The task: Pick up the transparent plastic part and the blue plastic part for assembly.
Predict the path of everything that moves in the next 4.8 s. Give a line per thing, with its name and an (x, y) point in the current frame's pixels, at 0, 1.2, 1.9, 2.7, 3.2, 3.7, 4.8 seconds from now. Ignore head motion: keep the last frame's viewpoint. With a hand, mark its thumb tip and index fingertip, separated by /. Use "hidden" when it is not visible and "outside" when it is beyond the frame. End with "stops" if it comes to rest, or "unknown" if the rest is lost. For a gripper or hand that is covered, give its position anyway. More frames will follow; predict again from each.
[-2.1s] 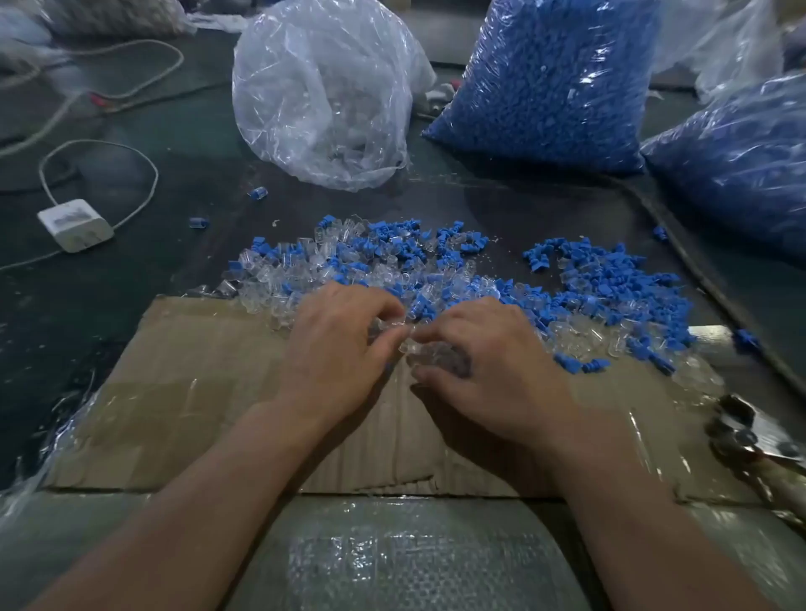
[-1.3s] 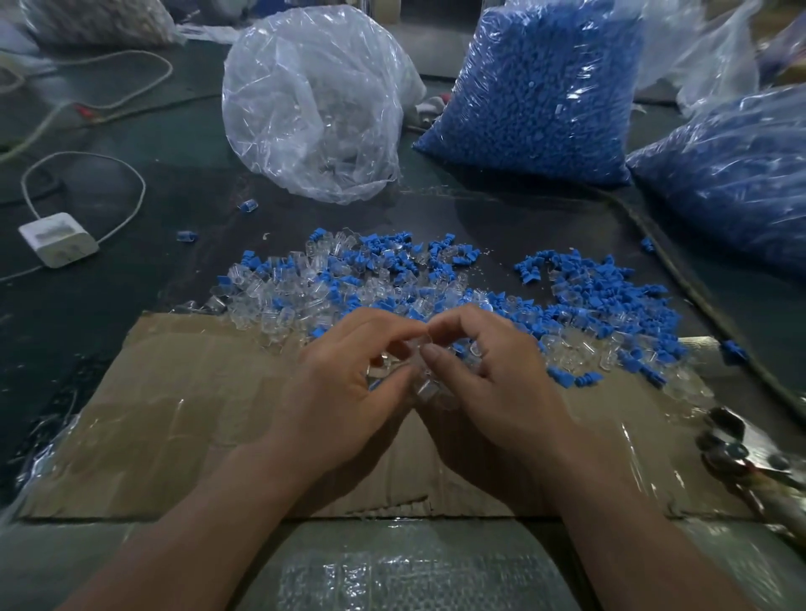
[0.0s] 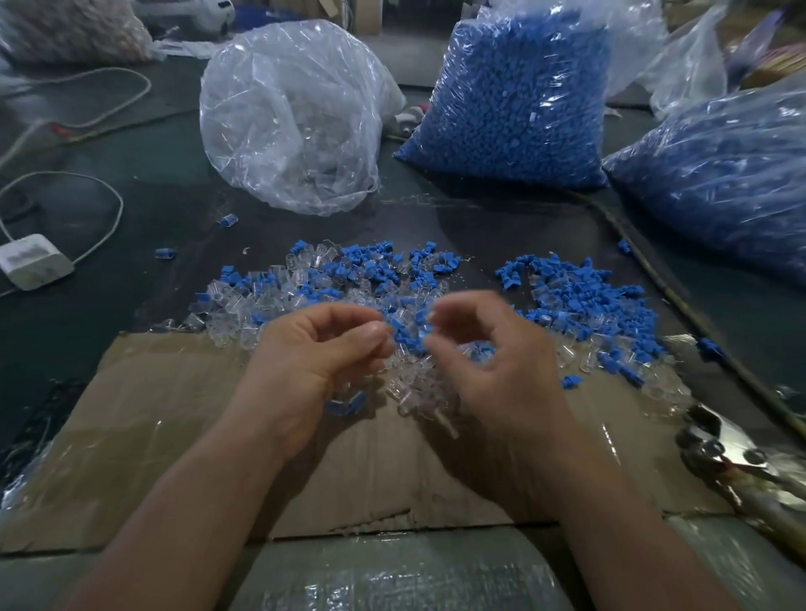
small transparent plastic part: (385, 334) (395, 331) (397, 326) (405, 331) (415, 352) (422, 343) (404, 352)
small blue plastic part: hidden hidden (431, 313) (428, 318) (416, 340) (422, 334) (408, 350)
left hand: (380, 339)/(388, 324) (386, 339)/(400, 315) (394, 343)/(409, 317) (401, 346)/(416, 320) (410, 358)/(427, 331) (431, 353)/(424, 332) (406, 366)/(410, 359)
right hand: (417, 340)/(424, 313) (426, 338)/(406, 295) (432, 312)/(428, 293) (429, 323)/(431, 326) (415, 339)/(426, 353) (412, 338)/(422, 349) (402, 358)/(400, 309)

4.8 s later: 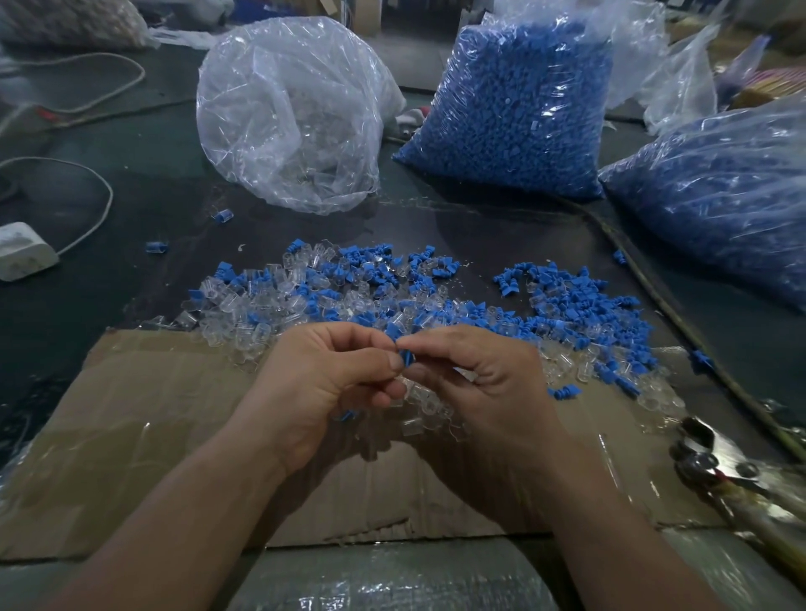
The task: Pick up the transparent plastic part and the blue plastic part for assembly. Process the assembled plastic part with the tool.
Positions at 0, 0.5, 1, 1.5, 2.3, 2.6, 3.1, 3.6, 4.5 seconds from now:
metal pliers with red and yellow handles: (746, 493) (746, 493) (746, 493) (746, 493) (641, 366) (538, 328) (554, 328) (471, 365) (462, 362)
small transparent plastic part: (402, 360) (400, 362) (401, 364) hidden hidden hidden (388, 337) (388, 323) (388, 329)
small blue plastic part: (405, 358) (405, 359) (406, 361) hidden hidden hidden (389, 330) (385, 316) (386, 325)
left hand: (403, 375)/(408, 368) (401, 378)/(406, 367) (404, 378)/(401, 369) (400, 367)/(393, 356) (402, 369)/(397, 356) (398, 359)/(395, 349) (381, 350)/(382, 335) (384, 333)/(382, 320) (389, 339)/(388, 327)
right hand: (399, 366)/(398, 316) (404, 361)/(397, 328) (401, 367)/(395, 332) (583, 387)/(590, 341) (582, 387)/(603, 371) (484, 294)/(484, 316) (491, 353)/(487, 353) (458, 379)/(474, 366) (438, 378)/(461, 364)

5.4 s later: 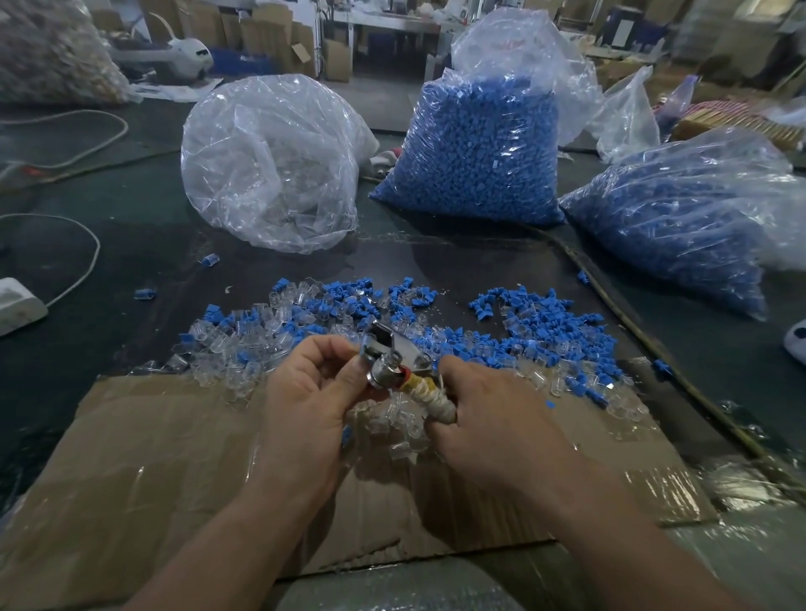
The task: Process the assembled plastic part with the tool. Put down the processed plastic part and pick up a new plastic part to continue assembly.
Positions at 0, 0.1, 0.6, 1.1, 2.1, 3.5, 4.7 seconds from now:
metal pliers with red and yellow handles: (431, 388) (430, 388) (475, 362) (484, 362) (474, 361) (474, 370) (499, 379)
small transparent plastic part: (287, 346) (278, 344) (238, 338) (239, 428) hidden hidden hidden
small blue plastic part: (287, 342) (279, 340) (240, 334) (243, 425) hidden hidden hidden
assembled blue and clear plastic part: hidden hidden (288, 389) (288, 389) (299, 398) (234, 431) hidden
left hand: (369, 364)/(366, 357) (370, 365)/(367, 357) (234, 335)/(236, 332) (244, 421)/(244, 413) (308, 366)/(315, 374) (237, 392)/(230, 396) (327, 355)/(332, 345)
right hand: (413, 406)/(438, 405) (412, 407)/(439, 407) (439, 385)/(477, 352) (451, 384)/(487, 352) (443, 384)/(476, 338) (446, 386)/(474, 326) (363, 389)/(371, 360)

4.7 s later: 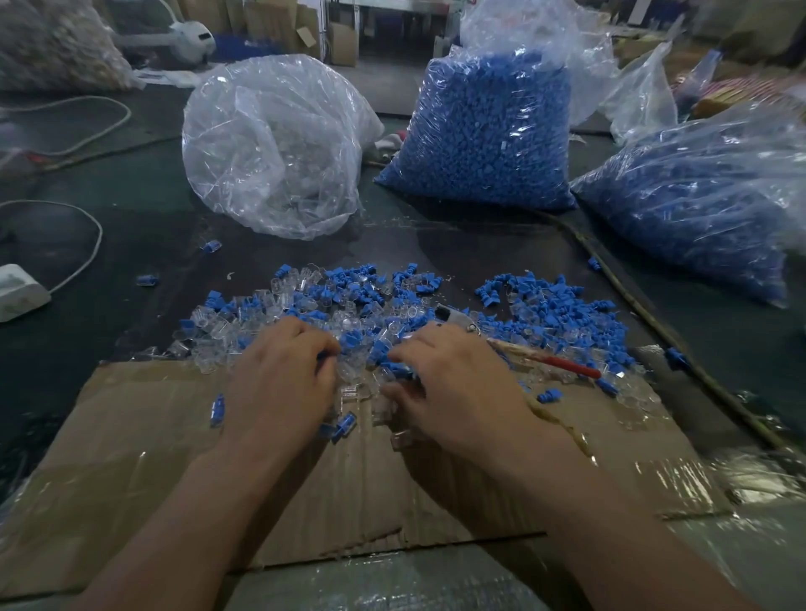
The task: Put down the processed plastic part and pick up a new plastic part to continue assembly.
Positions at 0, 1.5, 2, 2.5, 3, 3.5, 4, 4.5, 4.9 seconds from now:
small blue plastic part: hidden (333, 339) (325, 333) (318, 327) (254, 302) (320, 324) (375, 352) (405, 331) (401, 335)
left hand: (331, 342)/(336, 331) (330, 323)/(343, 314) (314, 317)/(328, 305) (303, 314)/(314, 303) (242, 291)/(249, 278) (303, 324)/(320, 303) (367, 361)/(369, 346) (385, 383)/(387, 363) (369, 358)/(374, 338)
right hand: (367, 375)/(376, 346) (373, 352)/(362, 341) (372, 356)/(358, 328) (368, 351)/(368, 353) (315, 419)/(303, 410) (340, 389)/(334, 380) (365, 359)/(357, 332) (406, 332)/(399, 314) (402, 339)/(391, 323)

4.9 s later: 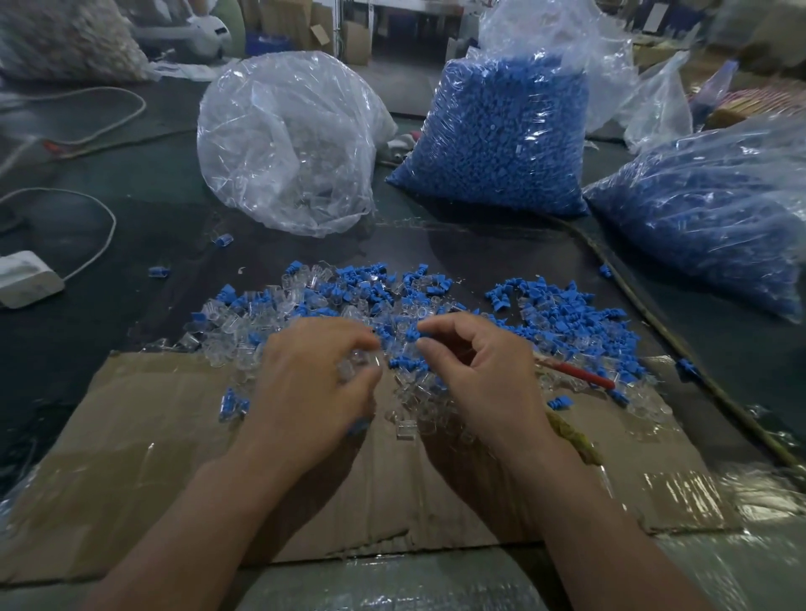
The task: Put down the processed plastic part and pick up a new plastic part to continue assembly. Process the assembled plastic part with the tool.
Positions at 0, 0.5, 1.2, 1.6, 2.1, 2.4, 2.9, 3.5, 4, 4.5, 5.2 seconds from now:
metal pliers with red and yellow handles: (542, 375) (542, 375) (542, 375) (542, 375) (542, 375) (542, 375) (542, 375) (542, 375) (542, 375) (501, 365) (479, 319)
small blue plastic part: (413, 336) (393, 344) (402, 345) (389, 358) (386, 365) (387, 365) (385, 364) (386, 373) (377, 355) (379, 351) (361, 320)
small transparent plastic part: (368, 360) (385, 352) (396, 353) (387, 363) (383, 368) (383, 367) (381, 367) (382, 374) hidden hidden (361, 325)
left hand: (380, 358)/(386, 338) (389, 369)/(398, 325) (395, 372)/(407, 338) (390, 365)/(395, 350) (384, 373)/(387, 355) (383, 376)/(388, 362) (379, 378)/(384, 370) (382, 381)/(380, 375) (371, 366)/(369, 359) (374, 366)/(371, 355) (358, 336)/(354, 326)
right hand: (414, 341)/(404, 324) (393, 353)/(391, 351) (391, 361)/(401, 356) (375, 378)/(390, 363) (381, 376)/(374, 344) (383, 373)/(378, 341) (378, 376)/(374, 332) (385, 373)/(377, 349) (451, 388)/(484, 302) (480, 405)/(508, 329) (460, 338)/(474, 306)

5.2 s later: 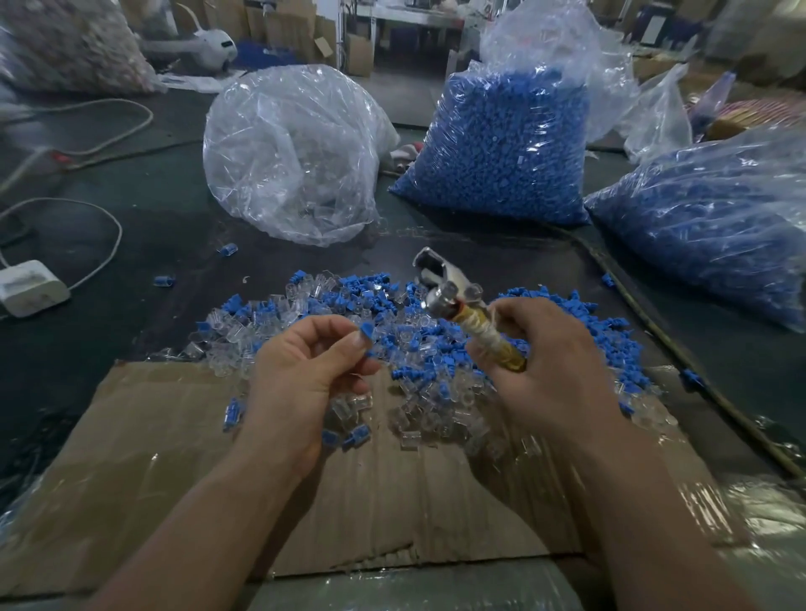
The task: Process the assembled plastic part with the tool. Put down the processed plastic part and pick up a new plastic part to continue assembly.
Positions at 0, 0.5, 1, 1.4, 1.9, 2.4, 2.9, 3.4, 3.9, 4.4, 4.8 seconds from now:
metal pliers with red and yellow handles: (485, 330) (443, 354) (444, 358) (438, 362) (475, 340) (480, 351) (469, 357) (470, 358) (492, 368) stops
small blue plastic part: (366, 330) (361, 318) (365, 323) (362, 326) (239, 320) (224, 373) (209, 423) stops
small transparent plastic part: (366, 335) (361, 315) (366, 314) (363, 318) (302, 361) (253, 397) (213, 426) stops
small blue plastic part: hidden hidden hidden hidden hidden hidden hidden hidden (353, 338) (354, 339) (373, 348)
left hand: (363, 346)/(359, 335) (362, 332)/(358, 324) (366, 336)/(361, 328) (366, 335)/(358, 332) (235, 319)/(245, 310) (225, 375)/(223, 395) (365, 363)/(377, 334) (377, 353)/(390, 326) (366, 345)/(371, 306) (377, 352)/(368, 326) (382, 365)/(382, 347)
right hand: (464, 347)/(478, 316) (416, 366)/(436, 325) (416, 368)/(433, 333) (414, 379)/(425, 344) (446, 364)/(475, 316) (454, 377)/(487, 319) (443, 388)/(476, 327) (445, 379)/(476, 318) (428, 352)/(434, 330) (375, 412)/(372, 372) (374, 406)/(378, 388)

